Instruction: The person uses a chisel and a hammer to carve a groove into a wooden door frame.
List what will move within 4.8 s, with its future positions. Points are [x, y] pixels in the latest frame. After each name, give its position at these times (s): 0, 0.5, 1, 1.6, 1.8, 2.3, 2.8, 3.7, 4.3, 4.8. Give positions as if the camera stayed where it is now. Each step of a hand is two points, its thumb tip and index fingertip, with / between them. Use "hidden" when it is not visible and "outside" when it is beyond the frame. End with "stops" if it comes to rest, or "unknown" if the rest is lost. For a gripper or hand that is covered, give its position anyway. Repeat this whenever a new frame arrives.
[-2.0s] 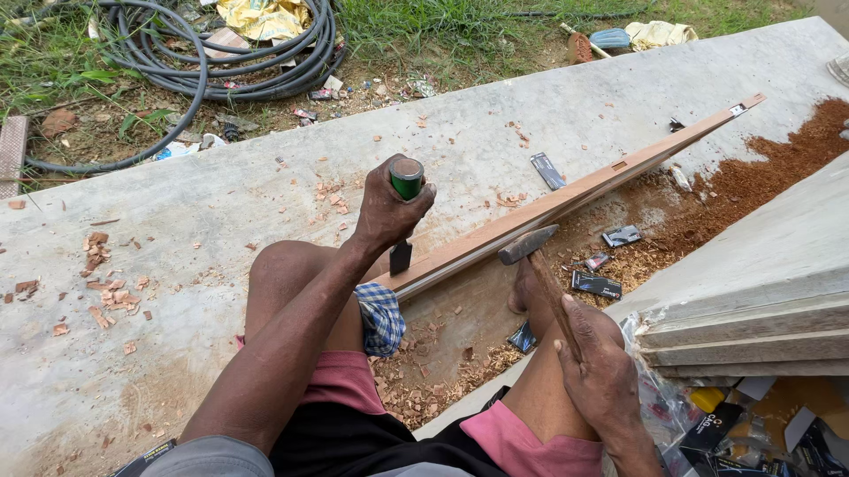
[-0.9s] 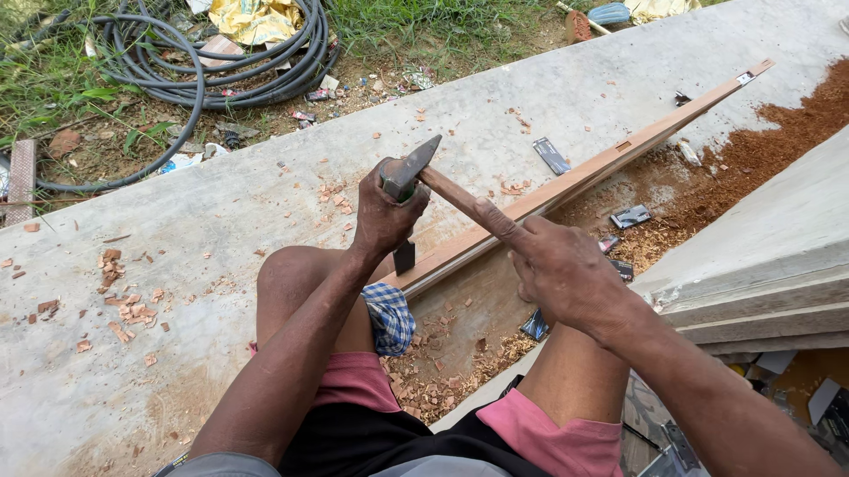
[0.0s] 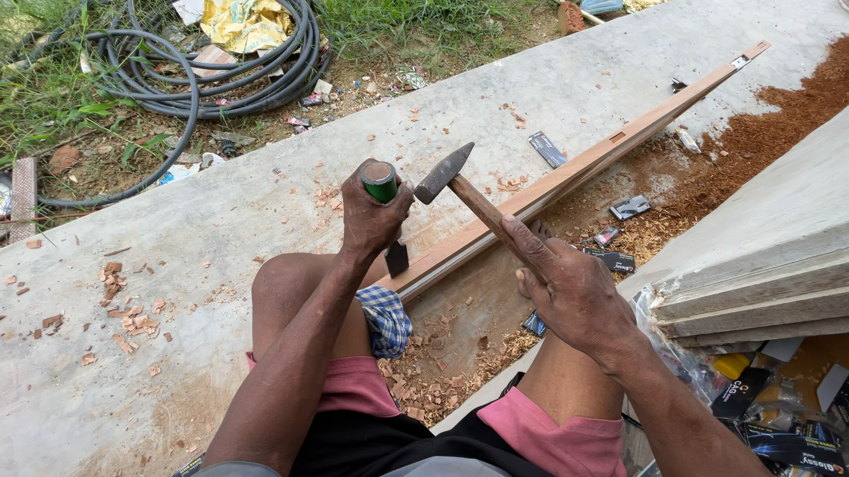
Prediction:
green-handled chisel: [382, 195] [383, 195] [384, 202] [380, 203] [377, 200] [395, 202] [393, 202] [388, 195] [408, 194] [416, 190]
wooden-handled hammer: [483, 209] [489, 191] [468, 148] [467, 206] [482, 202] [455, 198] [474, 198] [477, 205] [479, 195] [498, 181]
left hand: [410, 185]/[399, 186] [410, 185]/[398, 185] [411, 195]/[401, 193] [414, 196]/[399, 190] [410, 186]/[395, 185] [422, 194]/[409, 187] [425, 190]/[412, 184] [424, 188]/[407, 182] [438, 181]/[425, 175] [444, 176]/[430, 173]
right hand: [519, 276]/[509, 212] [518, 260]/[518, 194] [506, 223]/[501, 153] [518, 264]/[490, 206] [527, 265]/[509, 201] [515, 250]/[472, 193] [525, 260]/[501, 199] [532, 263]/[505, 204] [532, 239]/[508, 183] [539, 251]/[531, 185]

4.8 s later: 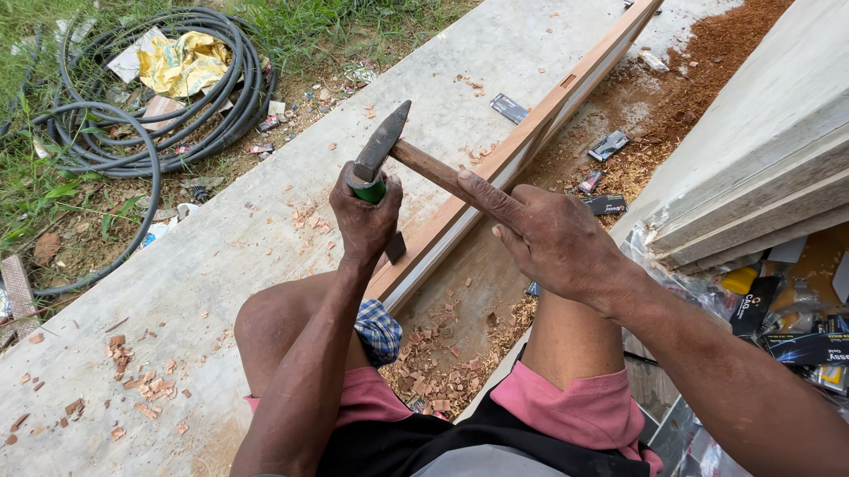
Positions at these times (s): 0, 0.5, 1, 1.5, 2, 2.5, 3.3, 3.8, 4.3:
green-handled chisel: [371, 196] [364, 192] [337, 194] [372, 172] [420, 143] [488, 102] [355, 287] [373, 221] [385, 228]
wooden-handled hammer: [439, 172] [453, 169] [436, 179] [620, 292] [683, 331] [796, 205] [599, 260] [602, 267] [602, 268]
left hand: [395, 175]/[381, 176] [391, 176]/[377, 176] [412, 191]/[395, 182] unknown
right hand: [501, 230]/[468, 171] [507, 228]/[481, 162] [495, 216]/[447, 178] [617, 276]/[611, 224] outside [761, 254]/[831, 196] [582, 277]/[607, 232] [594, 312]/[615, 266] [592, 313]/[615, 267]

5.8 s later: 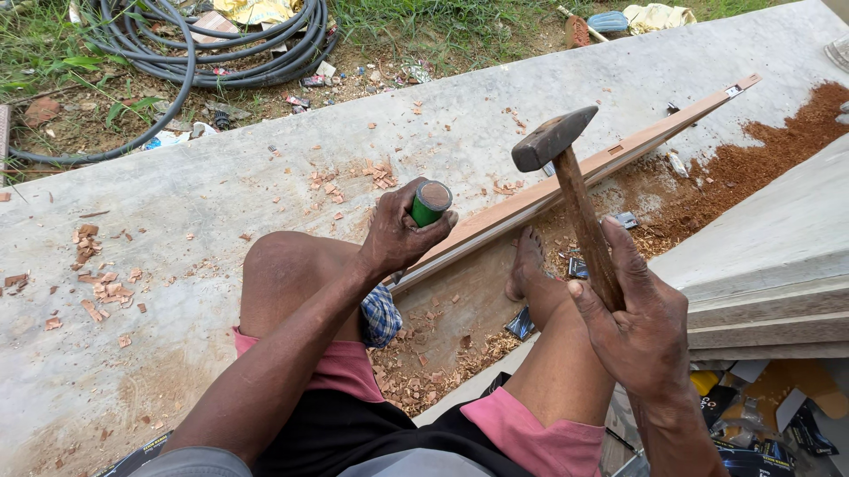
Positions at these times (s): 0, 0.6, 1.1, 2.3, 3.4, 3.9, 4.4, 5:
green-handled chisel: [423, 215] [421, 215] [434, 223] [471, 206] [468, 211] [430, 212] [425, 216] [426, 219]
wooden-handled hammer: [584, 223] [567, 198] [548, 277] [682, 188] [543, 263] [616, 309] stops
left hand: [455, 213]/[439, 207] [452, 212]/[437, 204] [466, 228]/[451, 219] [492, 215]/[483, 201] [489, 222]/[478, 208] [461, 210]/[447, 204] [460, 211]/[445, 208] [458, 218]/[441, 213]
right hand: [572, 285]/[612, 216] [555, 261]/[594, 196] [553, 322]/[565, 269] [635, 243]/[700, 187] [545, 319]/[559, 251] [592, 346]/[636, 299] stops

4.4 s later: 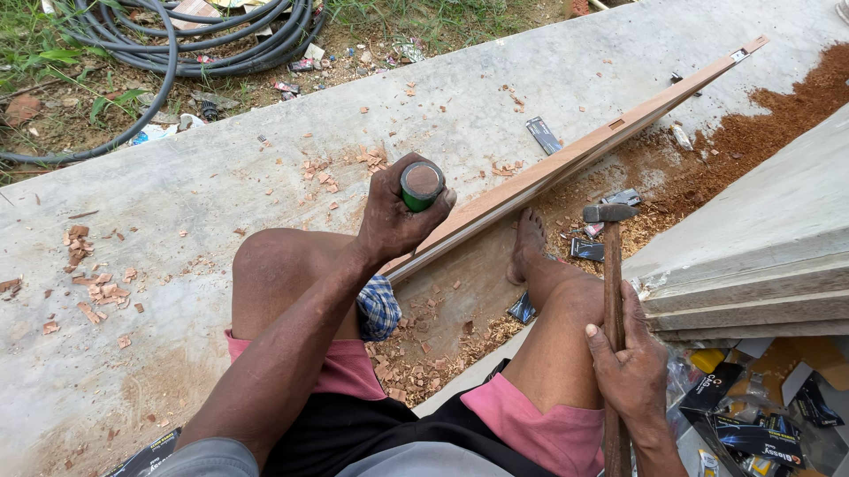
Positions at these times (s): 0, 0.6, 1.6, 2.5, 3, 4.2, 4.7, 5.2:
green-handled chisel: [418, 199] [419, 203] [411, 203] [433, 211] [440, 204] [464, 195] [455, 192] [417, 192]
wooden-handled hammer: [612, 289] [614, 290] [756, 181] [523, 252] [589, 285] [535, 245] [538, 244] [616, 290]
left hand: [454, 193]/[438, 190] [452, 201]/[434, 195] [439, 204]/[424, 194] [460, 220]/[452, 200] [463, 210]/[452, 195] [478, 209]/[471, 194] [476, 206]/[464, 190] [450, 190]/[432, 187]
right hand: [590, 330]/[631, 282] [591, 330]/[634, 282] [650, 262]/[719, 196] [527, 309]/[534, 240] [575, 336]/[606, 281] [537, 287]/[542, 210] [543, 299]/[551, 227] [593, 326]/[635, 275]

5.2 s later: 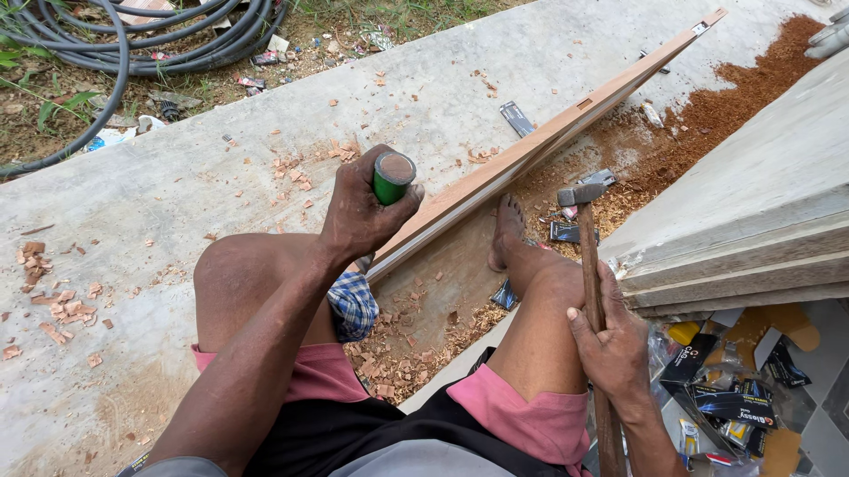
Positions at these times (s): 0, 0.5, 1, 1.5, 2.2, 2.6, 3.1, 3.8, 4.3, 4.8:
green-handled chisel: [387, 189] [380, 198] [386, 204] [387, 204] [383, 197] [386, 202] [419, 201] [396, 183] [421, 182] [424, 173]
wooden-handled hammer: [590, 276] [582, 277] [582, 277] [583, 278] [671, 141] [676, 130] [554, 273] [575, 294] [571, 296] [613, 241]
left hand: [420, 186]/[402, 184] [414, 192]/[399, 188] [419, 199]/[403, 194] [419, 201]/[404, 195] [412, 197]/[398, 191] [414, 201]/[402, 195] [438, 217]/[429, 202] [426, 181]/[413, 177] [448, 190]/[436, 178] [452, 179]/[441, 165]
right hand: [571, 312]/[607, 260] [565, 315]/[597, 264] [564, 316]/[596, 265] [565, 316]/[597, 265] [553, 225]/[610, 157] [543, 233]/[605, 157] [551, 321]/[571, 261] [559, 331]/[593, 280] [557, 333]/[587, 281] [592, 275]/[633, 210]

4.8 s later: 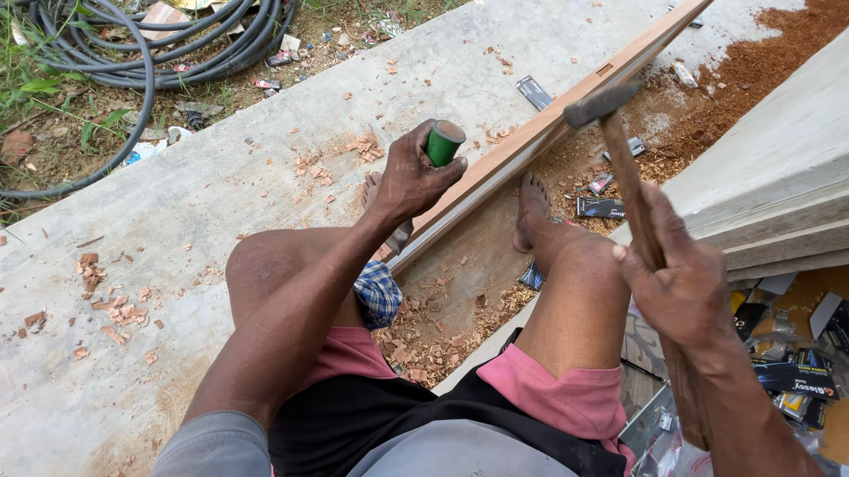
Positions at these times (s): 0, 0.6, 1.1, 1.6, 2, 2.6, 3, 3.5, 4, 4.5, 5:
green-handled chisel: [436, 156] [440, 157] [443, 154] [448, 153] [448, 149] [447, 150] [445, 154] [379, 129] [437, 152] [457, 171] [435, 146]
wooden-handled hammer: [637, 212] [675, 156] [664, 167] [666, 172] [644, 177] [534, 227] [528, 228] [637, 242] [626, 264] stops
left hand: [465, 160]/[452, 147] [467, 167]/[454, 152] [469, 164]/[457, 147] [471, 165]/[460, 148] [469, 162]/[456, 148] [467, 164]/[457, 151] [466, 169]/[458, 153] [412, 124]/[397, 122] [467, 153]/[451, 147] [481, 186]/[469, 174] [462, 144]/[447, 138]
right hand: [616, 249]/[657, 178] [633, 164]/[687, 85] [641, 164]/[683, 87] [612, 166]/[679, 99] [578, 208]/[618, 126] [530, 254]/[534, 179] [526, 259]/[526, 190] [610, 256]/[661, 195] [603, 282]/[648, 231] stops

